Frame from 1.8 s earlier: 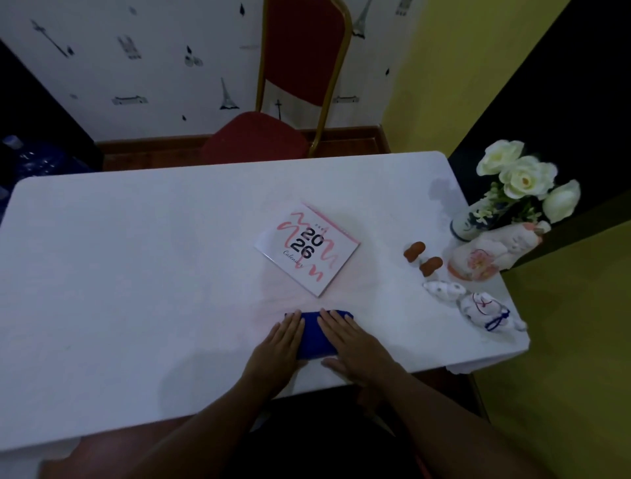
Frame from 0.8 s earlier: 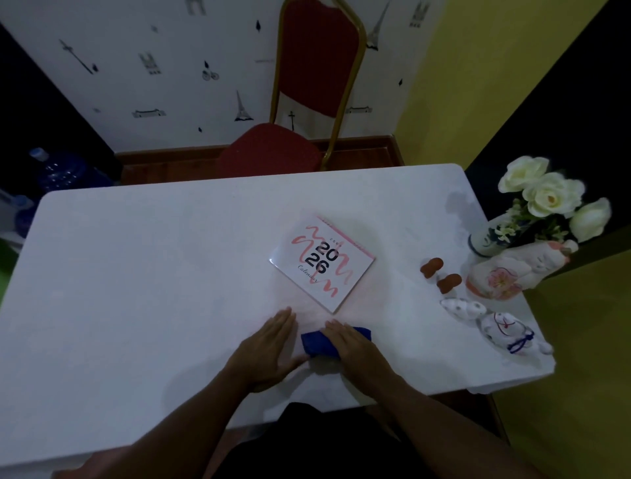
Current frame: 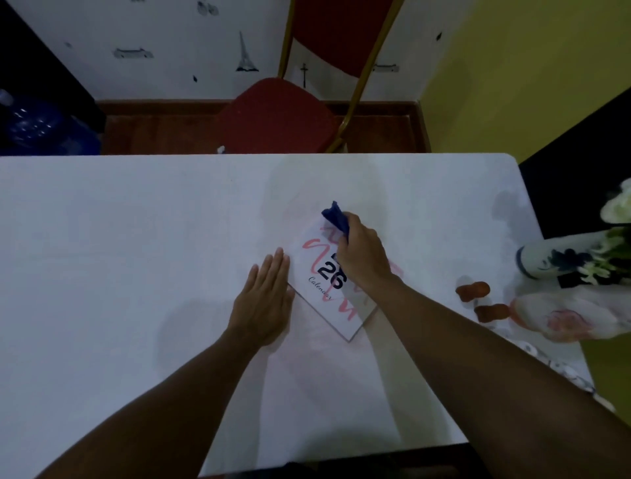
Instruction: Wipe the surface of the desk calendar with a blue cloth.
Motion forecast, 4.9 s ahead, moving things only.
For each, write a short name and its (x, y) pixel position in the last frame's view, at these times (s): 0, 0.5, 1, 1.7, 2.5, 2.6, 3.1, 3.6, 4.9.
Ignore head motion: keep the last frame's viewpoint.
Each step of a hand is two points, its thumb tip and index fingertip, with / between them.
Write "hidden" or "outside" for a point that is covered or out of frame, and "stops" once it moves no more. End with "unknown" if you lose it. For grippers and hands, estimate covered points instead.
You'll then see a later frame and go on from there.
blue cloth: (339, 221) (322, 250) (333, 275) (347, 267) (339, 246) (336, 277) (331, 246) (327, 250) (342, 306)
right hand: (341, 233)/(344, 216) (315, 265)/(302, 228) (318, 283)/(313, 253) (333, 279)/(327, 248) (325, 262)/(321, 231) (323, 288)/(314, 258) (315, 261)/(311, 230) (318, 262)/(305, 234) (335, 316)/(329, 280)

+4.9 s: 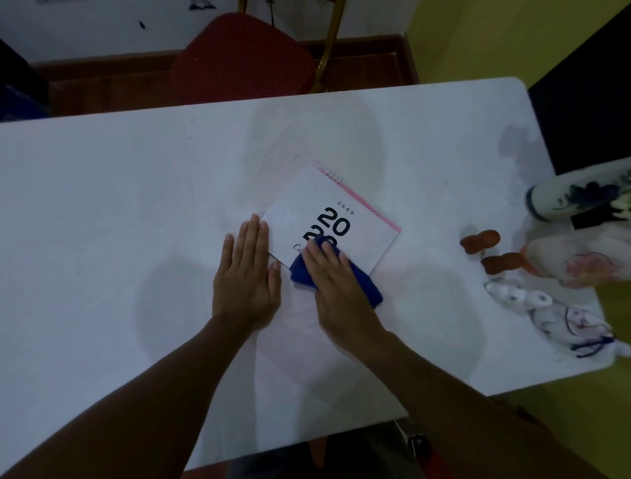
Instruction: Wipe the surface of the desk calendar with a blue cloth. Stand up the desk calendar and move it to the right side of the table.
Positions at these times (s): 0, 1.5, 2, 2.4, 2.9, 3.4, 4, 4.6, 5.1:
blue cloth: (334, 273) (325, 203) (350, 237) (319, 233) (328, 280) (333, 279) (337, 341) (338, 362) (344, 362)
left hand: (272, 260)/(257, 224) (272, 259)/(258, 224) (272, 260)/(258, 224) (272, 261)/(258, 225) (292, 292)/(295, 240) (311, 323)/(317, 273) (317, 385)/(320, 340) (318, 371)/(317, 329) (273, 278)/(260, 240)
right hand: (328, 284)/(316, 246) (309, 212)/(304, 177) (335, 245)/(322, 212) (309, 253)/(291, 221) (329, 310)/(322, 265) (357, 323)/(342, 287) (372, 380)/(350, 350) (367, 381)/(356, 345) (369, 293)/(384, 256)

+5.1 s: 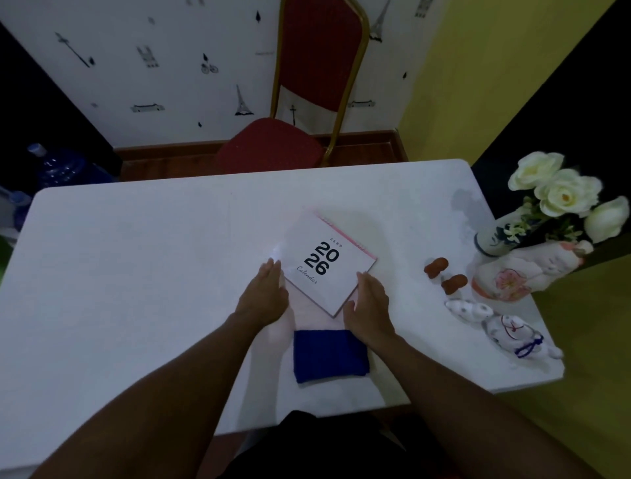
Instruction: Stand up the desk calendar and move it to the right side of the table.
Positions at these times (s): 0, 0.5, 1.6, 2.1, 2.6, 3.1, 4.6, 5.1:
white 2026 desk calendar: (323, 262) (324, 263) (327, 235) (326, 241) (326, 249) (327, 261) stops
left hand: (281, 284)/(274, 259) (283, 261)/(281, 243) (288, 244)/(285, 228) (293, 256)/(283, 227) (293, 267)/(278, 249) (285, 278)/(287, 263) (287, 291)/(281, 249) (310, 289)/(297, 239)
right hand: (350, 298)/(361, 272) (348, 290)/(359, 282) (355, 257)/(372, 225) (355, 266)/(372, 238) (358, 270)/(365, 252) (366, 281)/(358, 261) (374, 276)/(376, 247) (363, 273)/(370, 239)

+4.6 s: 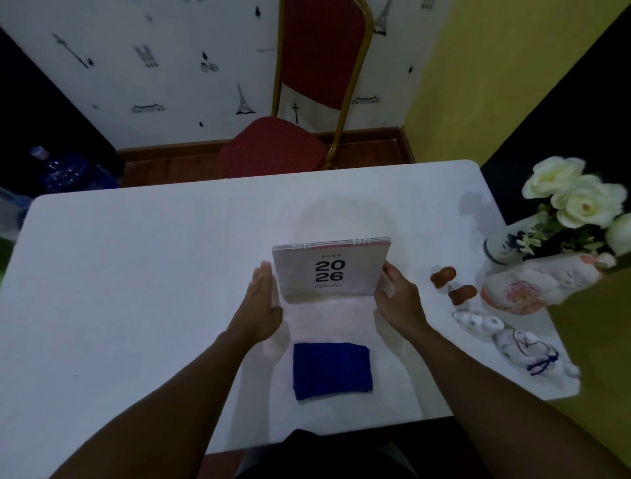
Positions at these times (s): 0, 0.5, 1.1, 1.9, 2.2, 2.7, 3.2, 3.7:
white 2026 desk calendar: (330, 270) (330, 270) (397, 229) (439, 229) (437, 229) (452, 232) (459, 234) (461, 233)
left hand: (286, 302)/(281, 259) (309, 305)/(295, 251) (366, 250)/(361, 200) (415, 227)/(404, 197) (401, 223)/(392, 194) (418, 226)/(417, 196) (428, 228)/(428, 196) (423, 222)/(408, 193)
right hand: (377, 287)/(380, 256) (365, 285)/(373, 249) (432, 255)/(443, 219) (469, 266)/(484, 230) (472, 271)/(481, 242) (474, 281)/(494, 246) (475, 287)/(499, 252) (489, 282)/(508, 254)

